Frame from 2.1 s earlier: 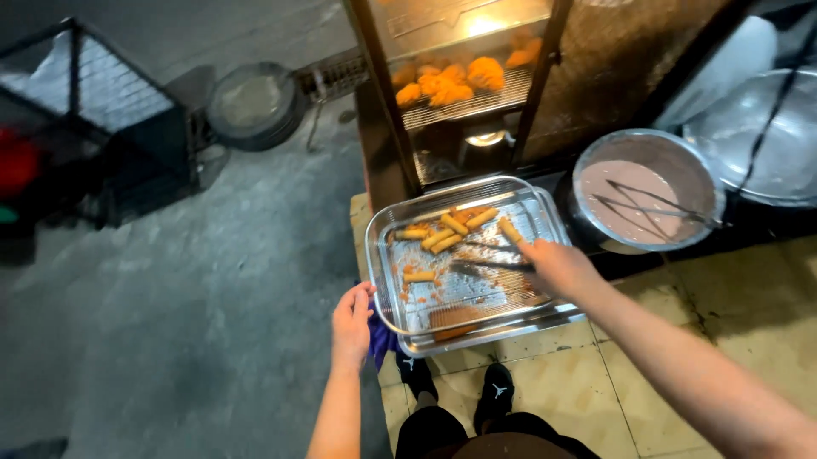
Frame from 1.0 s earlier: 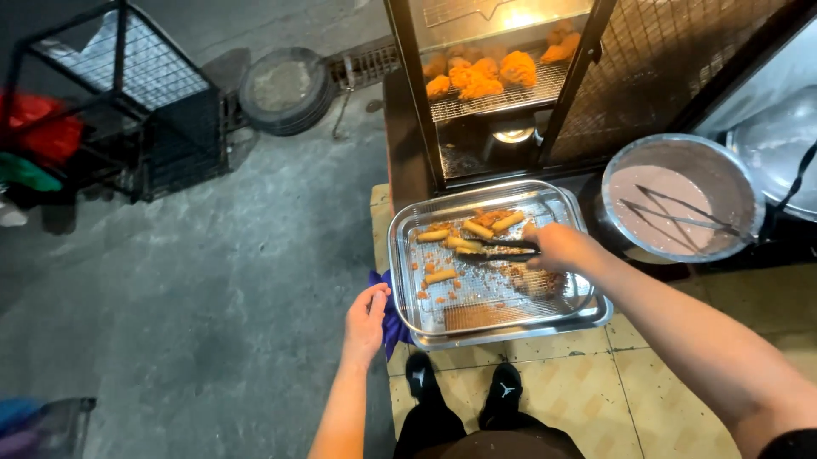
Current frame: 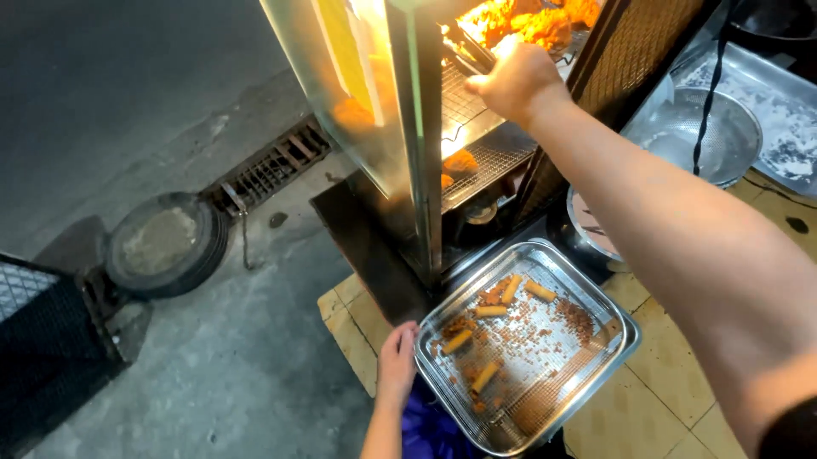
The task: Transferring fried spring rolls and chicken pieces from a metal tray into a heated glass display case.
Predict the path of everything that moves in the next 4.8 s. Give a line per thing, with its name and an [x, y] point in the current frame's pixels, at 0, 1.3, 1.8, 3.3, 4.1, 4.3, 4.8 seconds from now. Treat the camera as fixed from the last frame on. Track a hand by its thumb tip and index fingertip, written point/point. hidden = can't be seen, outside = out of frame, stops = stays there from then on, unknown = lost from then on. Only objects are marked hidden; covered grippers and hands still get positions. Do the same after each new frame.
black kitchen tongs: [470, 54] [532, 317] [523, 325] [491, 93] [502, 81] [576, 200] [573, 294]
pair of fried spring rolls: [471, 358] [471, 358] [490, 353] [442, 51] hidden hidden hidden
left hand: [408, 333]/[415, 326] [449, 394]/[448, 385] outside [435, 307]/[441, 302] [424, 325]/[429, 319] [445, 319]/[450, 314] [485, 389]/[483, 378]
right hand: [472, 90]/[496, 77] [567, 332]/[552, 303] [558, 326]/[527, 302] [531, 142]/[535, 129] [526, 135]/[524, 124] [603, 242]/[596, 221] [600, 315]/[598, 293]

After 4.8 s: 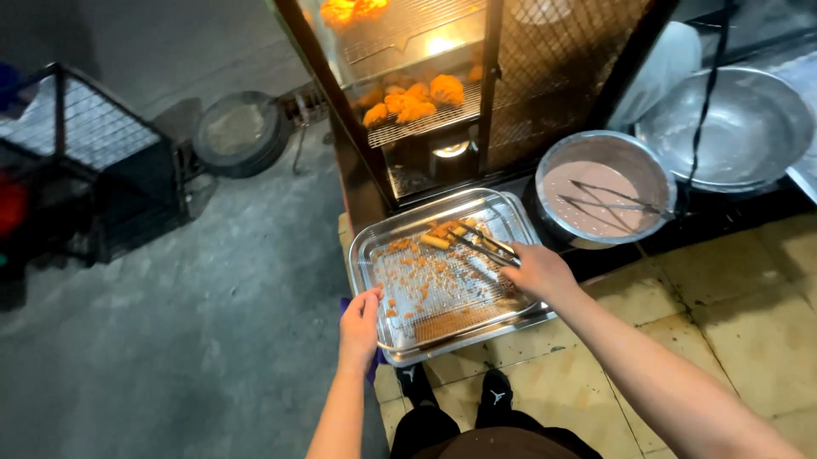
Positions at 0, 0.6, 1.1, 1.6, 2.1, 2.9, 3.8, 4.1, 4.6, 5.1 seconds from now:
black kitchen tongs: [488, 247] [512, 260] [502, 262] [475, 271] [466, 272] outside [477, 183] [476, 254] [477, 247] [488, 249]
pair of fried spring rolls: [467, 232] [467, 232] [467, 232] [464, 242] [462, 231] outside hidden hidden hidden hidden
single fried spring roll: [435, 241] [435, 241] [435, 241] [435, 241] [435, 241] [435, 241] [435, 241] [435, 241] [440, 231] [443, 223]
left hand: [371, 296]/[379, 291] [372, 320]/[377, 314] [375, 297]/[382, 292] [382, 242]/[391, 243] [377, 226]/[387, 229] [335, 240]/[347, 242] [398, 225]/[406, 231] [375, 251]/[386, 252] [350, 323]/[357, 319] [370, 302]/[379, 302]
right hand: [503, 272]/[515, 255] [524, 288]/[545, 279] [511, 293]/[534, 281] [470, 303]/[498, 299] [457, 299]/[480, 292] outside [472, 213]/[498, 181] [491, 280]/[501, 258] [495, 270]/[500, 249] [510, 278]/[514, 254]

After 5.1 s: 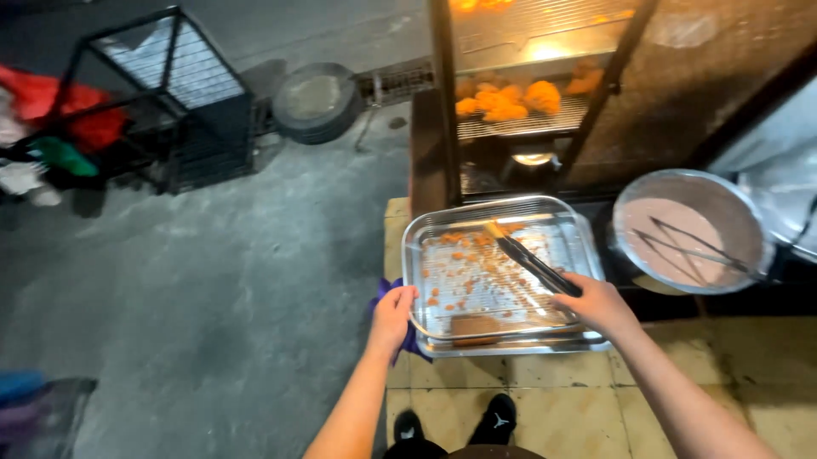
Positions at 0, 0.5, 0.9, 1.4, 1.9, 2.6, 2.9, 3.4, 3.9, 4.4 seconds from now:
black kitchen tongs: [536, 266] [544, 129] outside [511, 134] [526, 76] [526, 76] hidden hidden hidden hidden
metal tray with mesh basket: [500, 274] [500, 274] [500, 274] [500, 274] [500, 274] [500, 274] [500, 274] [484, 266] [493, 276] [629, 347]
sliding mesh door with dark frame: [677, 83] [677, 83] [677, 83] [677, 83] [677, 83] [523, 72] [493, 111] stops
single fried spring roll: [495, 231] [505, 68] hidden hidden hidden hidden hidden hidden hidden hidden
left hand: [408, 290]/[416, 293] [433, 246]/[443, 248] [415, 234]/[425, 240] [412, 221]/[425, 226] [441, 228]/[453, 232] [407, 299]/[413, 296] [382, 328]/[389, 324] [393, 387]/[397, 382] [407, 440]/[414, 440] [550, 420]/[559, 422]
right hand: [554, 300]/[562, 278] [552, 183]/[555, 176] outside/[509, 10] [504, 148]/[501, 156] [563, 74]/[545, 84] [456, 171]/[472, 117] [506, 225]/[502, 197] [601, 309]/[583, 314] [591, 362]/[588, 336] outside

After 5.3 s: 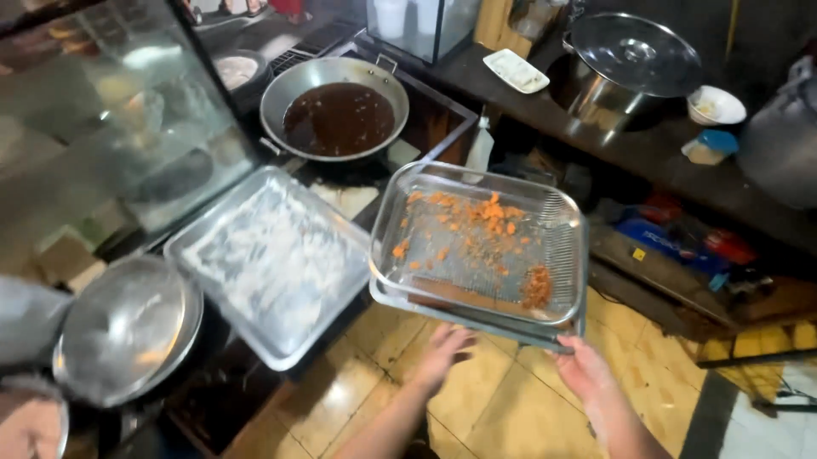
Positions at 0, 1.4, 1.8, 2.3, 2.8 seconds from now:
metal tray with mesh basket: [480, 251] [398, 227] [405, 224] [424, 233] [386, 254]
white rectangular plate of uncooked spring rolls: [516, 71] [400, 78] [411, 69] [439, 69] [484, 134]
left hand: [459, 330]/[463, 321] [392, 249]/[389, 250] [395, 238]/[395, 240] [410, 244]/[410, 244] [379, 270]/[379, 269]
right hand: [562, 332]/[558, 323] [441, 107]/[435, 112] [439, 118]/[436, 117] [477, 109]/[472, 113] [530, 180]/[526, 185]

